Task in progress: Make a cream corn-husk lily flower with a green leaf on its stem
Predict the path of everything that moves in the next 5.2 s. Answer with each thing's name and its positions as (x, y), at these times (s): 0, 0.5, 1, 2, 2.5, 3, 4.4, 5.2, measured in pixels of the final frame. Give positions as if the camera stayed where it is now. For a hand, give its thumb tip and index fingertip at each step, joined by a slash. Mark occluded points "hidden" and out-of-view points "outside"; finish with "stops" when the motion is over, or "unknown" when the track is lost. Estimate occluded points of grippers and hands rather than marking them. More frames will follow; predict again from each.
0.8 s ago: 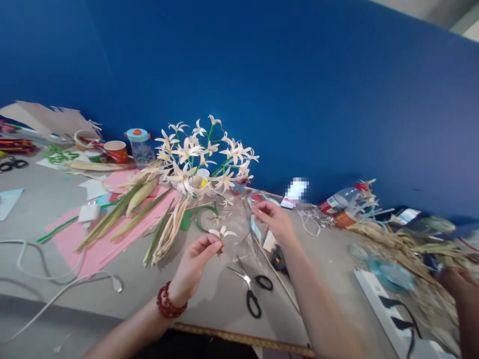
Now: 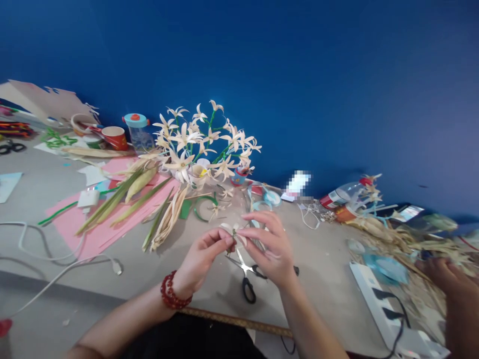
cream corn-husk lily flower: (231, 234) (232, 235) (233, 234) (239, 253) (240, 254) (242, 254) (212, 218) (216, 222)
black hot glue gun: (295, 270) (295, 270) (295, 270) (295, 270) (295, 270) (295, 270) (279, 248) (294, 251)
small printed paper card: (276, 232) (276, 232) (276, 232) (276, 232) (276, 232) (276, 232) (276, 232) (291, 229)
left hand: (232, 237)/(230, 245) (232, 239)/(231, 247) (230, 239)/(229, 247) (235, 251)/(239, 258) (234, 252)/(238, 259) (235, 254)/(239, 259) (210, 225)/(209, 226) (215, 228)/(214, 231)
right hand: (246, 235)/(237, 235) (245, 236)/(237, 234) (244, 241)/(246, 225) (247, 256)/(244, 260) (248, 257)/(245, 260) (247, 256)/(246, 260) (283, 242)/(281, 238) (302, 262)/(298, 250)

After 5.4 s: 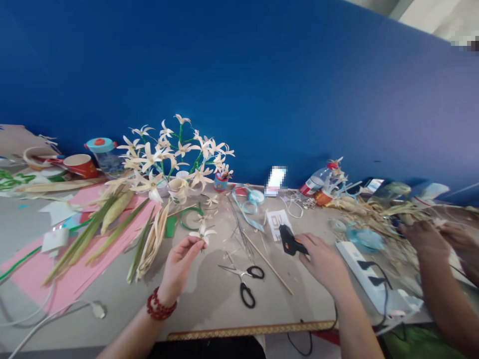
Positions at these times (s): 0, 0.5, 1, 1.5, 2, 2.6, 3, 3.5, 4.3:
cream corn-husk lily flower: (203, 234) (206, 236) (207, 236) (208, 235) (210, 238) (207, 235) (212, 238) stops
black hot glue gun: (290, 242) (295, 239) (282, 230) (304, 221) (307, 219) (273, 244) (238, 279) (231, 278) (234, 277)
small printed paper card: (278, 224) (286, 222) (272, 218) (286, 212) (288, 225) stops
left hand: (201, 241)/(202, 244) (204, 243)/(204, 246) (205, 243)/(205, 246) (206, 243)/(205, 246) (207, 243)/(207, 247) (205, 243)/(204, 245) (209, 245)/(207, 246) (210, 248)/(209, 249) (211, 249)/(210, 250)
right hand: (303, 251)/(293, 240) (302, 249)/(299, 239) (289, 235)/(289, 225) (306, 232)/(306, 220) (313, 227)/(297, 224) (277, 253)/(257, 254) (240, 293)/(235, 279) (236, 290)/(231, 274) (236, 289)/(233, 279)

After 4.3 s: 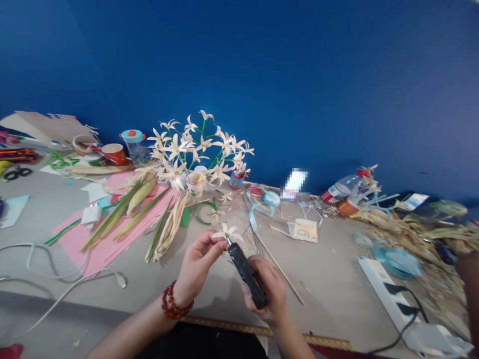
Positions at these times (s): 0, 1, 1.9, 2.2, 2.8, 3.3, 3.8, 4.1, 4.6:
cream corn-husk lily flower: (226, 234) (226, 234) (226, 235) (226, 234) (226, 235) (210, 231) (213, 232) (215, 230) (217, 229)
black hot glue gun: (246, 272) (244, 272) (244, 274) (244, 274) (245, 275) (270, 254) (324, 238) (322, 235) (302, 242)
left hand: (225, 242)/(223, 243) (224, 242)/(223, 244) (224, 242)/(223, 244) (224, 243)/(223, 244) (224, 243)/(223, 245) (208, 240)/(207, 238) (210, 239)/(209, 238) (212, 238)/(211, 237) (215, 237)/(214, 238)
right hand: (246, 284)/(244, 274) (247, 284)/(244, 274) (246, 285)/(244, 274) (246, 285)/(243, 273) (245, 286)/(244, 276) (268, 263)/(270, 255) (319, 242)/(324, 238) (313, 237)/(315, 236) (301, 252)/(302, 246)

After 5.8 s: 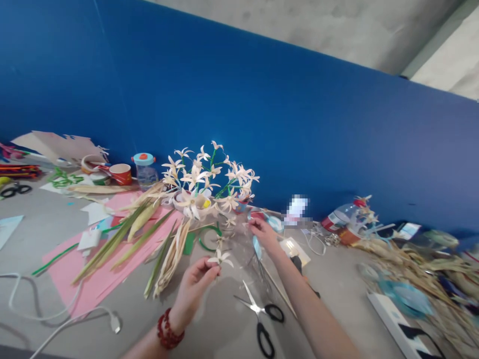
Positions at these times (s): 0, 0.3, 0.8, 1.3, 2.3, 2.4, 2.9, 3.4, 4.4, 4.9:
cream corn-husk lily flower: (219, 260) (222, 263) (241, 274) (245, 278) (243, 275) (243, 275) (246, 281) stops
cream corn-husk petal: (249, 221) (246, 267) (249, 287) (251, 286) (251, 279) (250, 279) hidden hidden hidden hidden
left hand: (218, 265)/(217, 269) (223, 271)/(221, 271) (239, 282)/(237, 283) (244, 285)/(241, 286) (241, 282)/(240, 286) (242, 282)/(241, 288) (246, 285)/(244, 292) stops
right hand: (245, 223)/(247, 227) (251, 266)/(251, 270) (262, 283)/(255, 291) (256, 296)/(257, 299) (254, 291)/(248, 287) (255, 293)/(249, 289) (260, 284)/(260, 283) (260, 284)/(260, 286) (259, 289)/(257, 285) (257, 285)/(254, 286)

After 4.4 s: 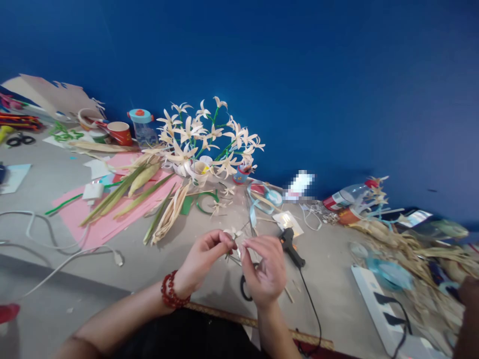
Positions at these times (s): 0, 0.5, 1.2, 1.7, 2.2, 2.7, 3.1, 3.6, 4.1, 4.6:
cream corn-husk lily flower: (234, 238) (234, 240) (234, 239) (234, 240) (237, 249) (240, 254) (240, 255) (235, 240) (236, 242) (232, 240)
left hand: (234, 242)/(232, 248) (236, 242)/(232, 249) (235, 243)/(231, 249) (234, 243)/(231, 250) (234, 252)/(238, 254) (237, 254)/(241, 257) (236, 255)/(241, 258) (233, 244)/(230, 249) (235, 250)/(231, 255) (231, 245)/(228, 249)
right hand: (245, 247)/(244, 243) (244, 244)/(240, 243) (243, 241)/(239, 242) (242, 244)/(242, 241) (239, 254)/(252, 237) (239, 257)/(243, 255) (241, 263)/(243, 256) (243, 247)/(242, 245) (240, 248)/(240, 252) (252, 253)/(247, 249)

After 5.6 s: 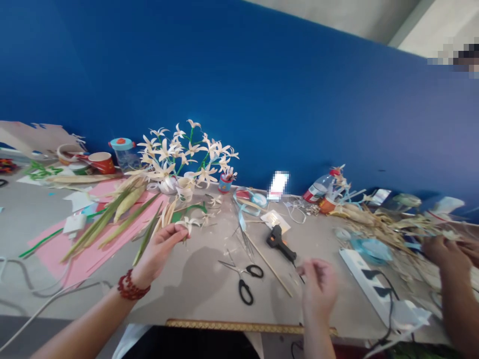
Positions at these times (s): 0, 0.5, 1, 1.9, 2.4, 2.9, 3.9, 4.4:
cream corn-husk lily flower: (187, 223) (200, 227) (203, 230) (203, 247) (212, 265) (213, 279) (140, 231) (213, 239)
left hand: (187, 230)/(186, 235) (196, 233)/(194, 238) (201, 238)/(199, 242) (202, 253)/(205, 254) (207, 268)/(212, 265) (203, 275)/(209, 275) (142, 237)/(142, 231) (211, 248)/(212, 251)
right hand: (306, 258)/(309, 263) (392, 301)/(388, 311) (313, 338)/outside (230, 262)/(231, 277) (223, 267)/(218, 263) (253, 269)/(253, 244) outside/(306, 348) (241, 272)/(236, 263)

